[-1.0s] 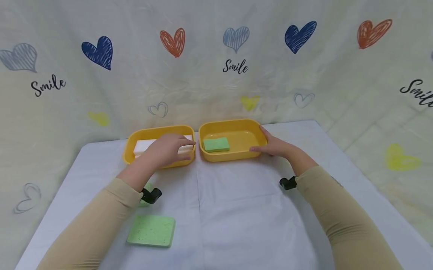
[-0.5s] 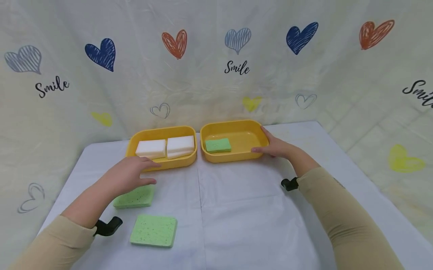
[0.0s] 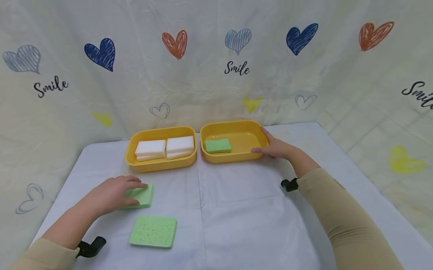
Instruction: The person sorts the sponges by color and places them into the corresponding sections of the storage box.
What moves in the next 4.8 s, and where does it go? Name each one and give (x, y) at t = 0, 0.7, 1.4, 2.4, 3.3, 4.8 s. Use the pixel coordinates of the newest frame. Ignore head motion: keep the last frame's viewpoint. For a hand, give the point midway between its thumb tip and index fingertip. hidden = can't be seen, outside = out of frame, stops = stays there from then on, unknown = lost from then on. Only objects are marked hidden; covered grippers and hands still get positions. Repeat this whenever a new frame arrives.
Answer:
green sponge: (137, 196) (137, 195) (150, 173) (231, 138) (248, 139) (245, 142)
left hand: (148, 197) (145, 200) (157, 177) (240, 137) (256, 140) (229, 149)

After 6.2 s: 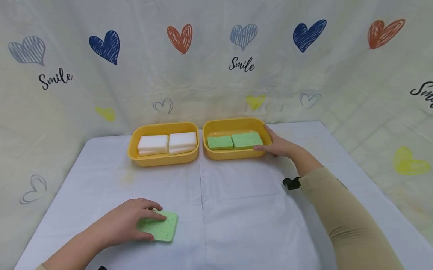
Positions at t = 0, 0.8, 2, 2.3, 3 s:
green sponge: (158, 226) (164, 218) (225, 137) (232, 134) (235, 136)
left hand: (166, 231) (168, 223) (230, 140) (237, 136) (239, 138)

